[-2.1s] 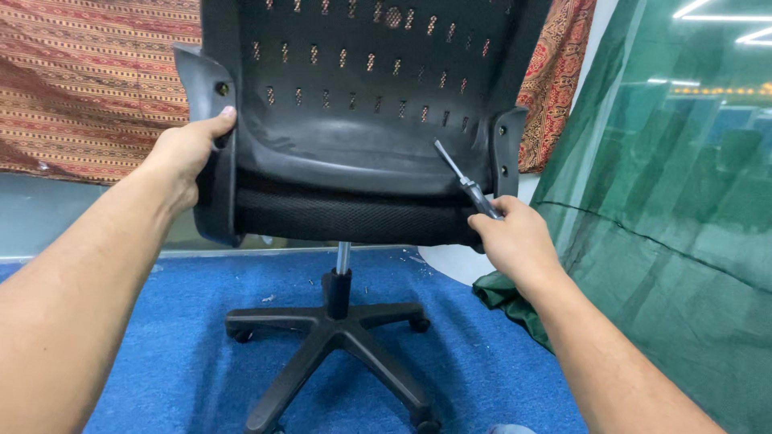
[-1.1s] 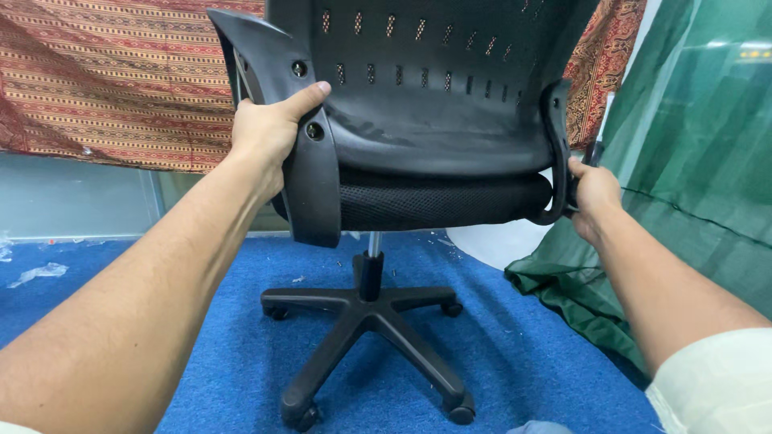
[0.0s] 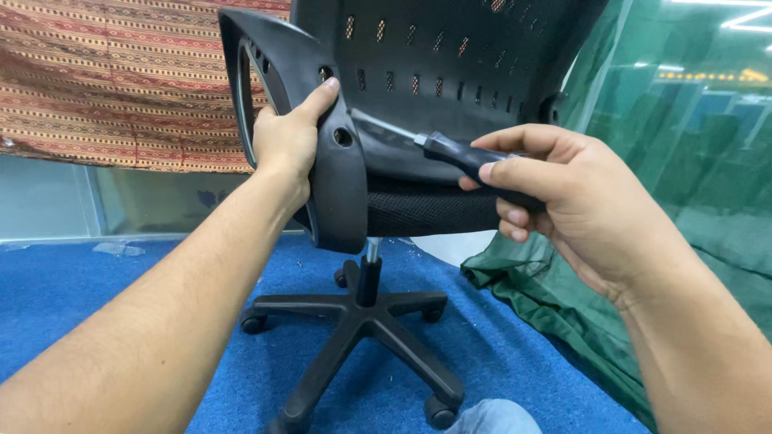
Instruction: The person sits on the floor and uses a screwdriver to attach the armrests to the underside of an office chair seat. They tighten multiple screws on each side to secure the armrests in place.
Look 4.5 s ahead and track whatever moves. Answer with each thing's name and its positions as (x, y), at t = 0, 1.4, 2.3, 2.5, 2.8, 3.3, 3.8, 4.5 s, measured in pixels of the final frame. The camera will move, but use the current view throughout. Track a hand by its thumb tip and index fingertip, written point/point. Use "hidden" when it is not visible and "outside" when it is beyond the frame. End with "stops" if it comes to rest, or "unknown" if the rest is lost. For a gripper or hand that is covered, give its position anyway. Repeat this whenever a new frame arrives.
black-handled screwdriver: (452, 152) (422, 146) (414, 126) (416, 128) (427, 127) (430, 164) (432, 161) (436, 157)
left hand: (332, 86)/(308, 99) (327, 86)/(318, 122) (333, 91)/(327, 120) (335, 92)/(324, 123) (332, 90)/(320, 120) (338, 89)/(321, 121) (344, 95)/(328, 120) (343, 91)/(330, 124)
right hand: (491, 167)/(474, 152) (445, 137)/(446, 140) (421, 145)/(435, 115) (419, 145)/(424, 110) (459, 90)/(456, 121) (450, 135)/(449, 170) (449, 160)/(442, 167) (472, 135)/(460, 154)

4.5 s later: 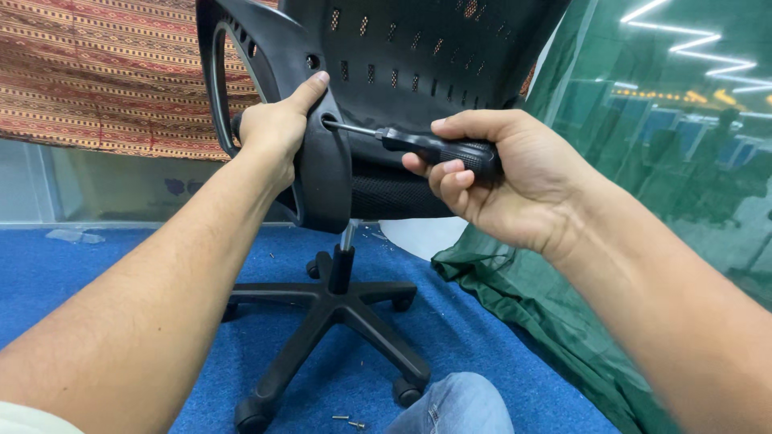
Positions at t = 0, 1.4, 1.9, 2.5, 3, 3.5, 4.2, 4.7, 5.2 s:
black-handled screwdriver: (410, 143) (415, 156) (410, 138) (427, 149) (401, 159) (426, 129) (414, 126) stops
right hand: (444, 123)/(433, 142) (456, 138)/(435, 173) (428, 143)/(416, 135) (463, 124)/(448, 147) (411, 188)/(409, 153) (464, 113)/(447, 100) (428, 128)/(446, 105) (428, 122)/(436, 118) (428, 119)/(443, 131)

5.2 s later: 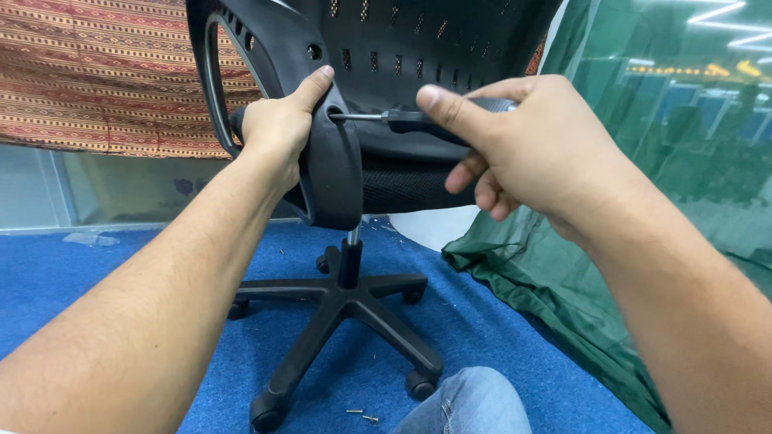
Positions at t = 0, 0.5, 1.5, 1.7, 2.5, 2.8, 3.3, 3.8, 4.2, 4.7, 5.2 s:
black-handled screwdriver: (416, 121) (409, 99) (420, 120) (421, 117) (434, 119) (426, 100) (407, 104) (416, 98) (416, 105) (408, 106) (408, 104)
right hand: (432, 108)/(448, 121) (423, 134)/(415, 67) (431, 122)/(451, 113) (438, 131)/(456, 96) (455, 83)/(459, 116) (436, 88)/(454, 92) (403, 139)/(408, 49) (424, 115)/(422, 54) (438, 61)/(453, 63) (416, 86)/(455, 79) (419, 105)/(436, 74)

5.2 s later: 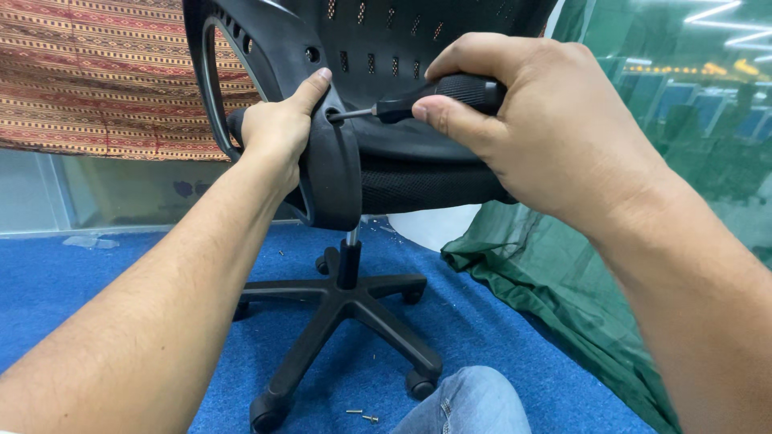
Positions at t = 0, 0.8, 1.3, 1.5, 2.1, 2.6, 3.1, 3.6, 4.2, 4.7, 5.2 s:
black-handled screwdriver: (408, 107) (406, 107) (411, 115) (426, 145) (430, 139) (424, 135) (404, 147) (416, 133) (419, 131) (423, 133) (421, 123)
right hand: (418, 108)/(435, 77) (423, 130)/(411, 90) (437, 71)/(440, 32) (461, 122)/(447, 150) (457, 133)/(462, 153) (436, 149)/(432, 134) (422, 139)/(422, 93) (441, 122)/(443, 143) (433, 124)/(461, 47) (452, 108)/(465, 153) (433, 103)/(476, 58)

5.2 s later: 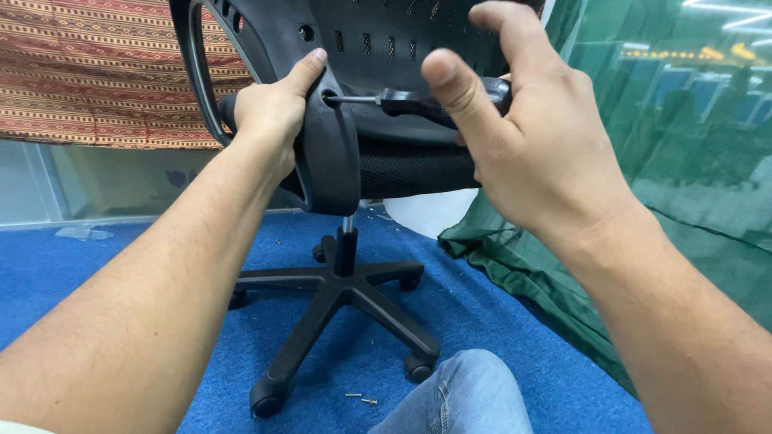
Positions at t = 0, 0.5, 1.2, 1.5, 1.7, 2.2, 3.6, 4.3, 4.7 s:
black-handled screwdriver: (413, 102) (416, 102) (404, 79) (410, 87) (416, 95) (400, 100) (420, 90) (419, 81) (430, 91)
right hand: (425, 80)/(469, 34) (429, 91)/(446, 78) (412, 89)/(420, 49) (414, 45)/(440, 46) (426, 69)/(427, 81) (405, 129)/(402, 56) (445, 25)/(455, 69) (450, 77)/(483, 55) (488, 5)/(473, 70)

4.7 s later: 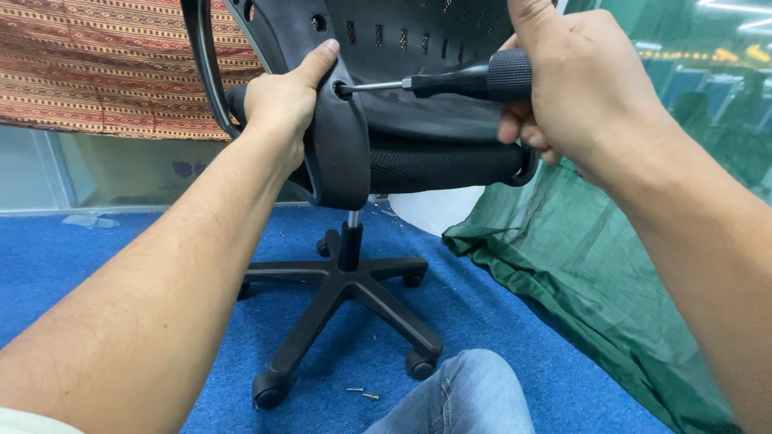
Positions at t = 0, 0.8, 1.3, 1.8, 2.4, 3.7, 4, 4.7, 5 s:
black-handled screwdriver: (440, 83) (424, 77) (419, 85) (423, 80) (434, 84) (426, 65) (433, 66) (428, 72) (435, 76)
right hand: outside/(485, 63) (455, 33)/(471, 75) (435, 63)/(475, 74) (453, 108)/(438, 42) (470, 18)/(475, 75) (438, 49)/(487, 17) (471, 60)/(481, 37) (453, 88)/(481, 41) (479, 42)/(499, 73)

